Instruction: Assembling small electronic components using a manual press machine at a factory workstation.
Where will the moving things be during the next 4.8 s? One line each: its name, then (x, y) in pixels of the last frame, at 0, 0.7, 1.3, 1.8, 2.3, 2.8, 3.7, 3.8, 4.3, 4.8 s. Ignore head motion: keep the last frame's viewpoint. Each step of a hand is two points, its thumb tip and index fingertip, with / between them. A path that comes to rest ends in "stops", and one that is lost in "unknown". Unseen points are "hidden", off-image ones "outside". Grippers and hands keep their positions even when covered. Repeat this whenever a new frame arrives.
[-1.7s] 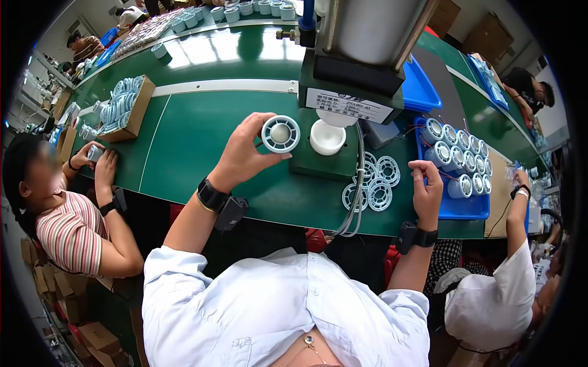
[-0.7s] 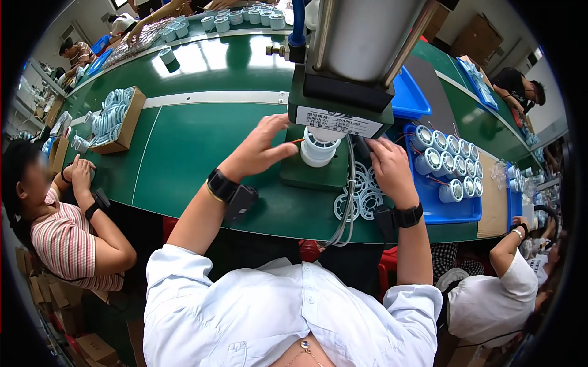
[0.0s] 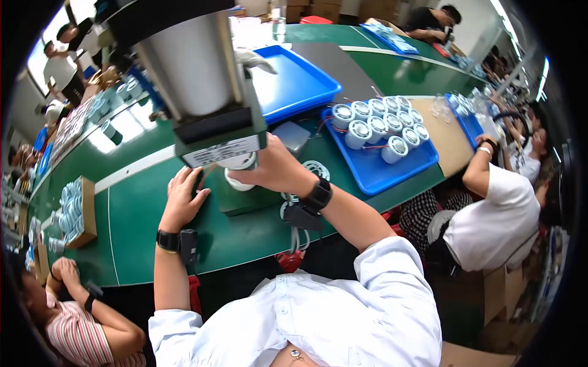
light blue cylindrical housing with wires: (241, 162) (374, 146) (382, 149) stops
light blue cylindrical housing with wires: hidden (94, 252) (94, 252) (150, 215) (218, 175) (234, 171) (252, 158) (276, 141) (365, 150) (366, 153)
left hand: (203, 193)/(197, 169) (205, 191)/(196, 170) (137, 207)/(124, 195) (163, 219)/(144, 200) (245, 178)/(223, 152) (255, 181)/(237, 153) (205, 189)/(199, 168) (204, 192)/(198, 171) (203, 191)/(196, 170) (213, 190)/(207, 170)
right hand: (241, 174)/(242, 143) (363, 150)/(371, 128) (340, 150)/(336, 148) (331, 152)/(329, 152) (332, 155)/(329, 154) (302, 155)/(296, 147) (246, 169)/(251, 136) (262, 161)/(270, 123) (360, 164)/(369, 138) (338, 156)/(329, 158)

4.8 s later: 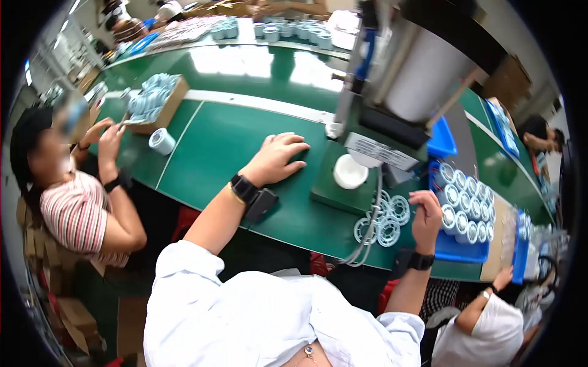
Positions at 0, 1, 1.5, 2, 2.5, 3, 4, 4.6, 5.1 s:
light blue cylindrical housing with wires: (162, 141) (284, 159) (351, 163) (347, 170) (341, 165) (477, 243) (483, 246) stops
left hand: (303, 166)/(307, 146) (286, 177)/(285, 148) (344, 184)/(345, 153) (310, 154)/(310, 132) (293, 156)/(294, 136) (286, 155)/(291, 136) (302, 161)/(306, 141) (299, 164)/(304, 143) (163, 153)/(166, 133)
right hand: (422, 204)/(415, 202) (422, 203)/(416, 205) (421, 204)/(415, 205) (393, 188)/(391, 172) (336, 175)/(350, 149) (473, 242)/(489, 239) (427, 203)/(422, 199) (419, 200)/(415, 197) (416, 203)/(412, 200)

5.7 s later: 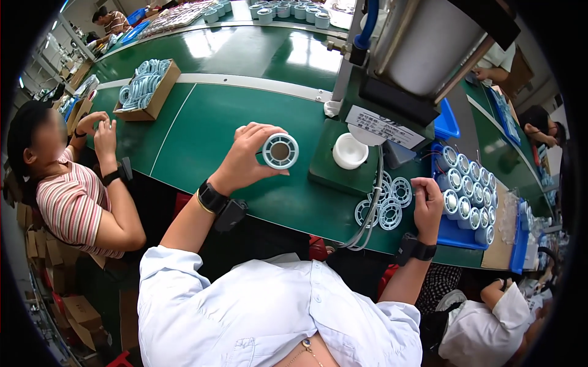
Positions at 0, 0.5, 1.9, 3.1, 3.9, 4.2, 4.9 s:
light blue cylindrical housing with wires: (280, 151) (355, 142) (429, 191) (476, 231) stops
light blue cylindrical housing with wires: hidden hidden hidden hidden (150, 135) (150, 135) (247, 129)
left hand: (284, 171)/(285, 135) (355, 165)/(354, 133) (289, 143)/(297, 121) (299, 143)/(307, 123) (310, 140)/(310, 126) (274, 122)/(282, 113) (250, 141)/(240, 112)
right hand: (419, 186)/(415, 181) (421, 185)/(417, 180) (414, 197)/(438, 179) (415, 185)/(414, 179) stops

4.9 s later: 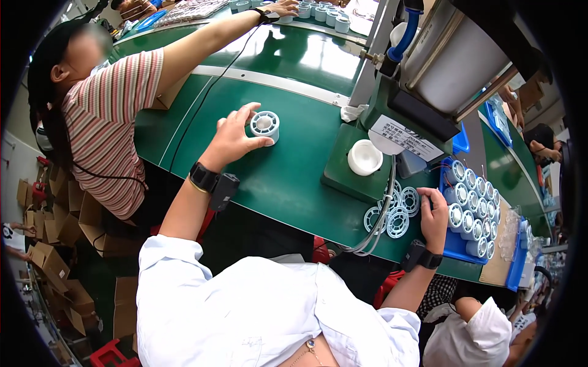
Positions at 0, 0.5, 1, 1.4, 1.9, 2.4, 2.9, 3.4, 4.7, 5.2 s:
light blue cylindrical housing with wires: (265, 128) (355, 151) (365, 151) (360, 157) (358, 149) (465, 247) stops
left hand: (267, 140)/(259, 109) (351, 171)/(354, 135) (371, 174)/(366, 140) (324, 128)/(321, 104) (308, 138)/(310, 117) (310, 142)/(314, 119) (317, 144)/(319, 122) (326, 151)/(333, 130) stops
right hand: (424, 197)/(421, 192) (424, 197)/(421, 192) (422, 190)/(419, 181) (403, 179)/(403, 163) (350, 151)/(366, 128) (458, 246)/(481, 242) (440, 215)/(446, 202) (423, 193)/(423, 189) (422, 196)/(420, 195) (423, 197)/(421, 197)

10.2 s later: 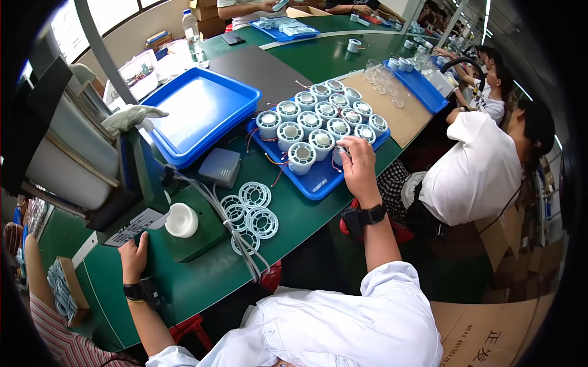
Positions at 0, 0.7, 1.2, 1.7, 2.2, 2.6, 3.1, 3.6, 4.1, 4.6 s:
light blue cylindrical housing with wires: (341, 156) (355, 144) stops
right hand: (344, 153)/(341, 144) (290, 162)/(288, 132) (285, 167)/(283, 136) (256, 178)/(250, 178) (269, 166)/(265, 169) (269, 165)/(265, 169) (267, 168)/(264, 171) (270, 164)/(266, 167) stops

